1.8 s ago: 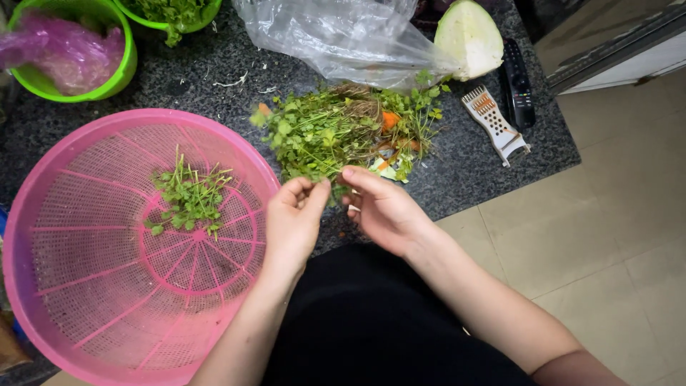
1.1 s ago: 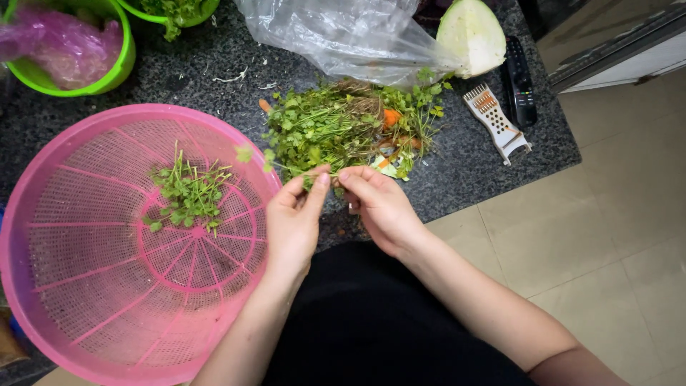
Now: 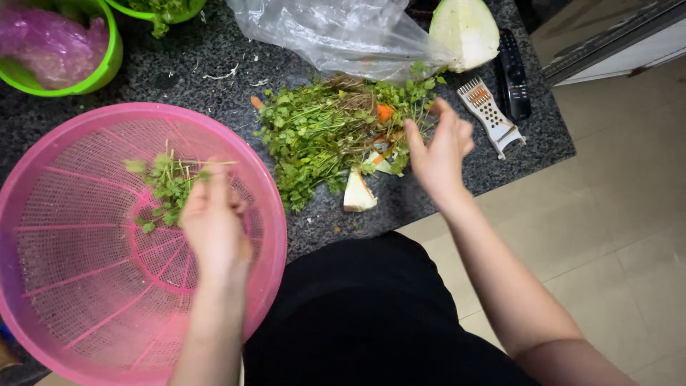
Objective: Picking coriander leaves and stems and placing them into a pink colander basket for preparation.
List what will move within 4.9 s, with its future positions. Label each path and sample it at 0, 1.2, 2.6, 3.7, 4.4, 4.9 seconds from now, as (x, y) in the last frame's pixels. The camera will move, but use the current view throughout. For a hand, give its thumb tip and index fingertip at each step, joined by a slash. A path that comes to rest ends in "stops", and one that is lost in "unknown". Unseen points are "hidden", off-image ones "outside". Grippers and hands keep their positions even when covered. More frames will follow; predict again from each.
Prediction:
coriander sprig: hidden (303, 135) (293, 161) hidden hidden hidden
coriander sprig: hidden hidden hidden hidden (347, 107) (295, 145)
left hand: (221, 170)/(231, 170) (338, 175)/(340, 154) (327, 165)/(328, 157) (322, 171)/(315, 157) (322, 166)/(319, 152) (328, 160)/(328, 144)
right hand: (407, 127)/(426, 111) (361, 155)/(355, 161) (358, 159)/(355, 167) (353, 158)/(356, 152) (400, 135)/(404, 136) (360, 169)/(370, 165)

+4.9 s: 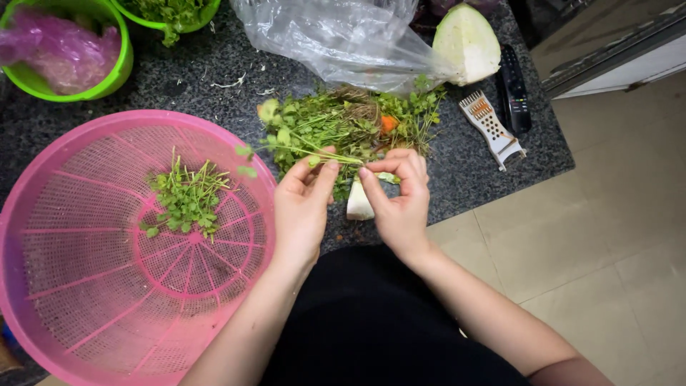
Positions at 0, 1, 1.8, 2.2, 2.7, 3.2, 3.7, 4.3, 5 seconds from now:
coriander sprig: (300, 150) (308, 131) (352, 130) (337, 129) (297, 154) (204, 153) hidden hidden hidden
coriander sprig: hidden hidden hidden hidden hidden hidden hidden (318, 135) (311, 148)
left hand: (333, 165)/(333, 150) (334, 169)/(325, 161) (350, 194)/(338, 193) (352, 192)/(343, 176) (337, 172)/(331, 177) (260, 158)/(265, 164) (249, 180)/(245, 159) (287, 183)/(291, 165) (320, 157)/(327, 147)
right hand: (363, 174)/(373, 170) (351, 181)/(351, 179) (360, 170)/(354, 177) (363, 170)/(357, 181) (355, 178)/(349, 177) (411, 140)/(410, 136) (361, 139)/(363, 133) (350, 136)/(352, 131) (357, 161)/(363, 152)

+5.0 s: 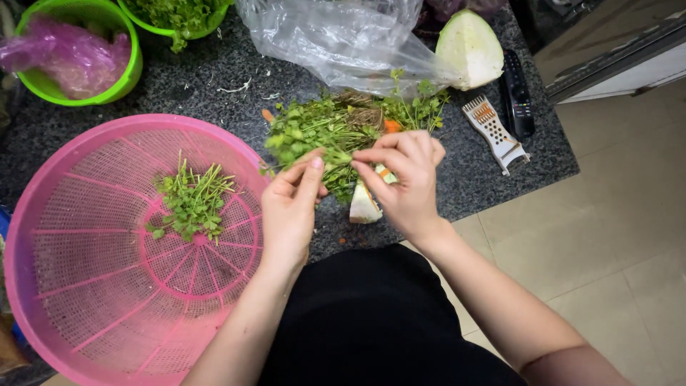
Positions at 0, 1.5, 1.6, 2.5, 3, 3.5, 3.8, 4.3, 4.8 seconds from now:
coriander sprig: hidden hidden hidden (323, 143) (306, 145) (311, 150) stops
left hand: (318, 163)/(325, 153) (234, 189)/(232, 173) (243, 191)/(239, 170) (357, 173)/(348, 151) (335, 165)/(343, 162) (346, 176)/(349, 174) (346, 177)/(350, 177) (337, 176)/(342, 175) (338, 176)/(340, 175)
right hand: (354, 166)/(360, 157) (364, 166)/(367, 158) (357, 166)/(359, 158) (377, 155)/(374, 155) (359, 184)/(367, 181) (356, 182)/(362, 173) (360, 183)/(363, 177) (359, 181)/(353, 184) (356, 189)/(352, 188)

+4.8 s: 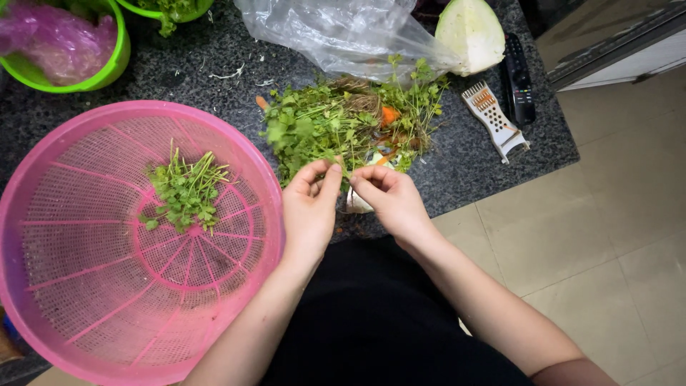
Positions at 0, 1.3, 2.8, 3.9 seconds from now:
coriander sprig: (305, 142) (187, 166) hidden hidden
coriander sprig: hidden hidden (329, 131) (307, 154)
left hand: (336, 168)/(338, 167) (223, 162)/(235, 160) (332, 153)/(333, 142) (338, 163)/(331, 150)
right hand: (354, 181)/(350, 180) (348, 164)/(348, 155) (375, 153)/(370, 148) (361, 165)/(362, 159)

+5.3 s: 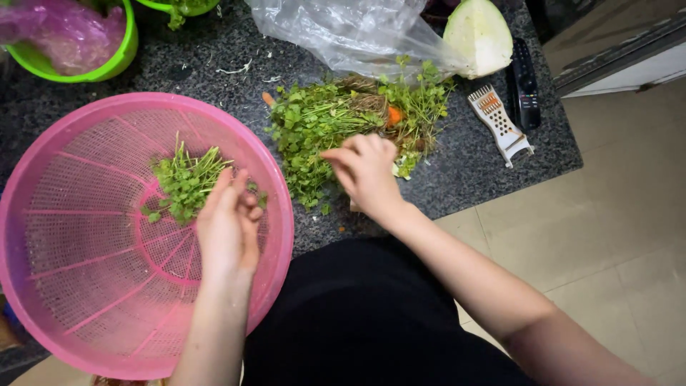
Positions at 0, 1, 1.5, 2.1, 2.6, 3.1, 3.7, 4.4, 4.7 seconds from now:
coriander sprig: hidden (330, 138) (322, 147) (304, 173) (253, 174) hidden hidden hidden hidden
coriander sprig: hidden hidden hidden hidden hidden hidden (329, 166) (329, 158) (322, 153)
left hand: (237, 184)/(229, 170) (300, 193)/(312, 177) (325, 171)/(333, 161) (330, 169)/(332, 164) (280, 163)/(287, 164) (225, 178)/(230, 161) (259, 182)/(263, 162) (337, 179)/(336, 166) (337, 158)/(341, 151)
right hand: (332, 163)/(328, 155) (369, 146)/(369, 141) (369, 156)/(365, 150) (357, 173)/(357, 171) (405, 138)/(411, 136) (374, 150)/(375, 143) (356, 157)/(359, 156) (365, 153)/(361, 155) (367, 158)/(363, 159)

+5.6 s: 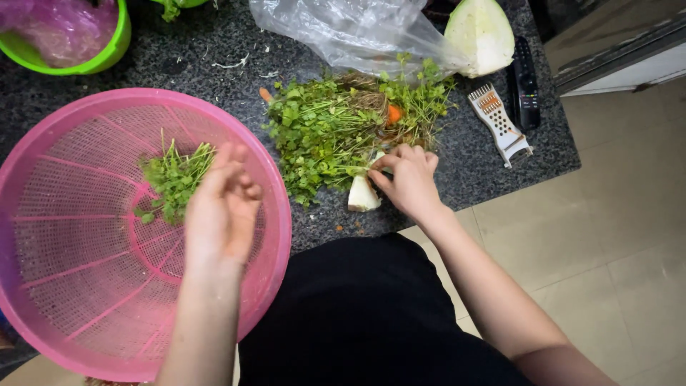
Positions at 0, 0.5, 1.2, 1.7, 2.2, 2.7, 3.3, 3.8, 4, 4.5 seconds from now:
coriander sprig: (341, 169) (326, 144) (308, 156) (309, 162) (197, 157) stops
coriander sprig: hidden hidden hidden hidden hidden (331, 177) (320, 142) (316, 140) (319, 135) (306, 143)
left hand: (231, 166)/(231, 145) (333, 173)/(340, 160) (327, 158)/(331, 154) (331, 161)/(339, 159) (221, 159)/(223, 149) (256, 169)/(255, 148) (338, 174)/(339, 159) (331, 165)/(333, 158) (331, 166)/(333, 157) (325, 161)/(331, 154)
right hand: (371, 179)/(378, 168) (371, 162)/(374, 160) (361, 170)/(362, 165) (381, 147)/(379, 151) (386, 164)/(385, 161) (367, 169)/(367, 166) (374, 153)/(370, 149) (357, 169)/(355, 163) (354, 175)/(355, 171) (380, 146)/(378, 152)

